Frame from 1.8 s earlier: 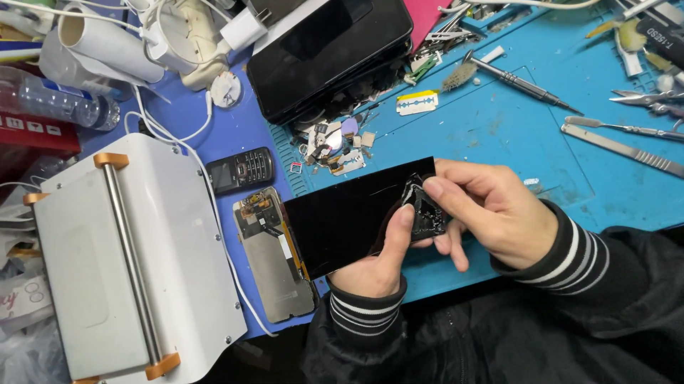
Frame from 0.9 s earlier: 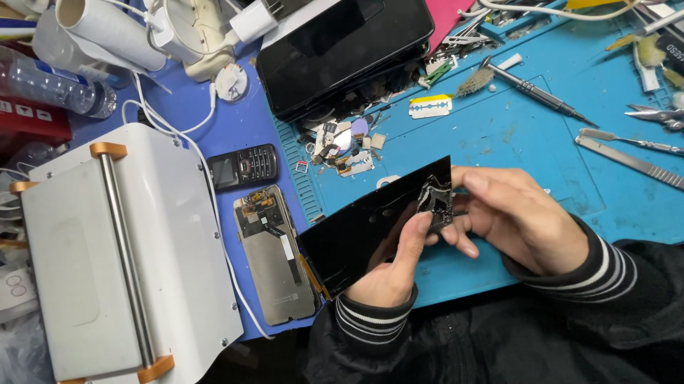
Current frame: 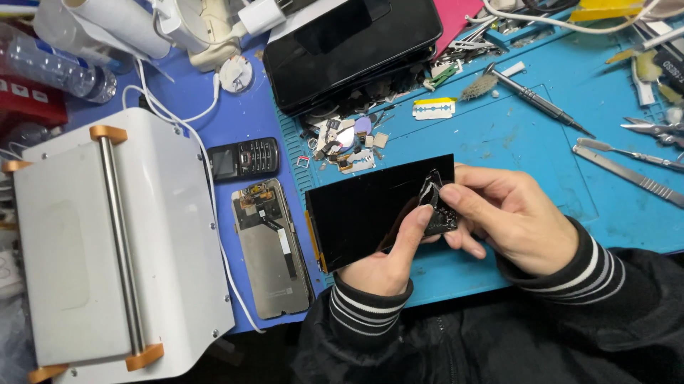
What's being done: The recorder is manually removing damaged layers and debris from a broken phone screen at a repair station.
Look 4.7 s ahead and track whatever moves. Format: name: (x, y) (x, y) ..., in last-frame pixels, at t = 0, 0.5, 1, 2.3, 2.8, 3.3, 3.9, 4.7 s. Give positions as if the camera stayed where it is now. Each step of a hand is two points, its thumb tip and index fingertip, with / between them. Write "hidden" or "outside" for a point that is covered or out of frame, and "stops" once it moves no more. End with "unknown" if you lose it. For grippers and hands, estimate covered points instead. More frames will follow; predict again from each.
black phone display panel: (383, 211) (384, 207) (382, 210) (385, 212) (391, 215) (387, 222) (397, 216) (400, 216)
left hand: (427, 215)/(426, 204) (416, 212)/(410, 199) (418, 212)/(414, 199) (423, 213)/(422, 201) (432, 219)/(432, 205) (427, 222)/(424, 209) (428, 219)/(428, 209) (432, 218)/(431, 203)
right hand: (450, 195)/(434, 207) (450, 193)/(426, 199) (449, 199)/(423, 190) (454, 184)/(433, 194) (471, 170)/(440, 194) (445, 205)/(427, 196) (448, 202)/(423, 187) (470, 169)/(430, 183)

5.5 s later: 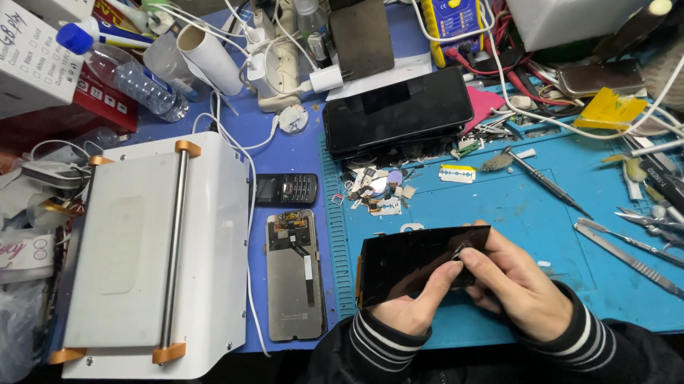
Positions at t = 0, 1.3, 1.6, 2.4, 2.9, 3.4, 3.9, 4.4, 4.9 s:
black phone display panel: (421, 265) (425, 267) (421, 266) (429, 259) (429, 260) (426, 249) (421, 238) (429, 244) (426, 245)
left hand: (456, 271)/(456, 253) (464, 275)/(462, 269) (463, 282)/(464, 275) (462, 280)/(462, 265) (460, 277)/(461, 268) (454, 272)/(456, 252) (448, 272)/(443, 263) (452, 272)/(447, 261) (455, 275)/(451, 263)
right hand: (472, 254)/(451, 247) (476, 244)/(453, 244) (474, 256)/(448, 235) (482, 238)/(458, 232) (486, 239)/(469, 249) (483, 246)/(452, 238) (476, 246)/(453, 250) (475, 249)/(453, 237) (473, 248)/(452, 232)

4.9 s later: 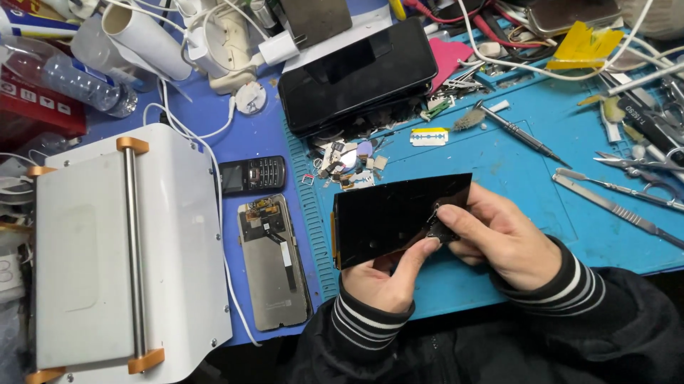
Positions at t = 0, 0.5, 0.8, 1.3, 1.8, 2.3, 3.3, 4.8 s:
black phone display panel: (400, 219) (402, 221) (406, 221) (402, 218) (405, 219) (406, 214) (406, 217) (389, 206)
left hand: (430, 248)/(426, 235) (431, 248)/(424, 236) (432, 249)/(427, 244) (431, 250)/(423, 236) (429, 249)/(422, 236) (428, 250)/(422, 237) (430, 252)/(430, 245) (416, 241)/(408, 229)
right hand: (449, 216)/(427, 201) (447, 219)/(429, 210) (467, 204)/(445, 214) (451, 223)/(435, 215) (446, 224)/(427, 218) (448, 224)/(430, 216) (449, 220)/(437, 223) (461, 216)/(429, 202)

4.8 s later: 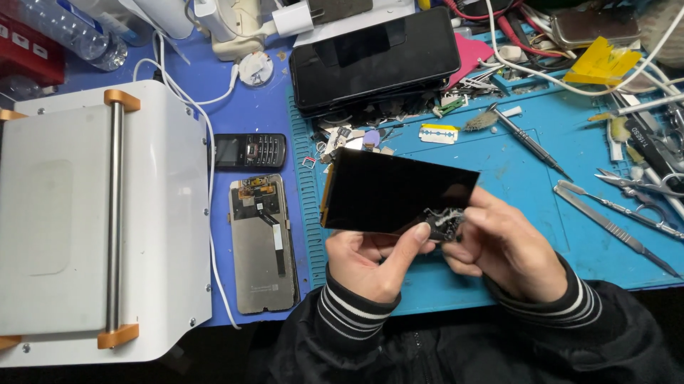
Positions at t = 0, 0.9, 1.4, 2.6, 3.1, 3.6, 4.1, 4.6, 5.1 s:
black phone display panel: (398, 196) (399, 202) (392, 201) (387, 222) (394, 225) (393, 217) (391, 212) (385, 211) (385, 211)
left hand: (423, 234)/(416, 222) (424, 236)/(421, 230) (422, 235)/(423, 224) (418, 230)/(420, 223) (422, 233)/(421, 226) (418, 232)/(410, 222) (415, 227)/(407, 222) (410, 227)/(402, 223) (410, 226)/(401, 221)
right hand: (470, 214)/(437, 196) (454, 217)/(439, 233) (458, 203)/(447, 216) (456, 217)/(428, 216) (458, 215)/(432, 226) (469, 209)/(439, 239) (457, 229)/(424, 206) (449, 232)/(419, 203) (449, 224)/(418, 219)

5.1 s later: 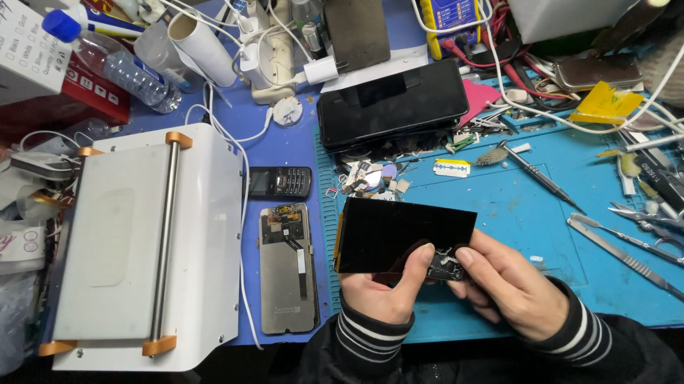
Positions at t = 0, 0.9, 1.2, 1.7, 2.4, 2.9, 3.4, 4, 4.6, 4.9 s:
black phone display panel: (404, 239) (395, 236) (400, 239) (401, 235) (429, 243) (434, 250) (429, 247) (430, 247) (427, 243) (426, 242)
left hand: (427, 254)/(418, 249) (422, 247)/(415, 245) (424, 249)/(413, 241) (416, 248)/(408, 258) (430, 254)/(439, 257) (432, 261)/(439, 255) (428, 261)/(437, 238) (431, 257)/(443, 254) (429, 253)/(444, 243) (428, 253)/(442, 246)
right hand: (464, 254)/(435, 248) (479, 237)/(448, 251) (464, 247)/(440, 250) (464, 250)/(444, 256) (450, 258)/(447, 246) (453, 265)/(451, 245) (458, 266)/(456, 251) (456, 259)/(448, 243) (455, 252)/(444, 239) (475, 242)/(446, 221)

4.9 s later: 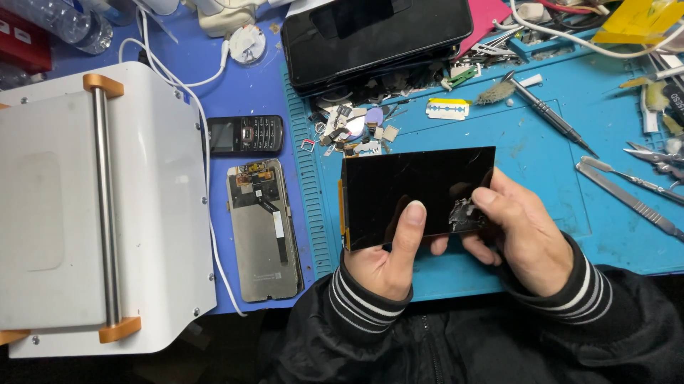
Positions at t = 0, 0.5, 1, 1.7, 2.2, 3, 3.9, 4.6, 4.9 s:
black phone display panel: (418, 195) (416, 192) (415, 193) (411, 191) (410, 188) (411, 189) (412, 188) (408, 187) (405, 183)
left hand: (421, 210)/(437, 200) (418, 201)/(433, 207) (416, 201)/(428, 199) (409, 202)/(415, 220) (404, 200)/(414, 217) (410, 202)/(418, 221) (403, 199)/(408, 194) stops
right hand: (476, 192)/(441, 169) (478, 196)/(438, 165) (465, 205)/(436, 170) (467, 208)/(442, 182) (456, 222)/(433, 166) (453, 214)/(435, 181) (445, 217)/(430, 174) (445, 227)/(428, 169) (453, 227)/(432, 166)

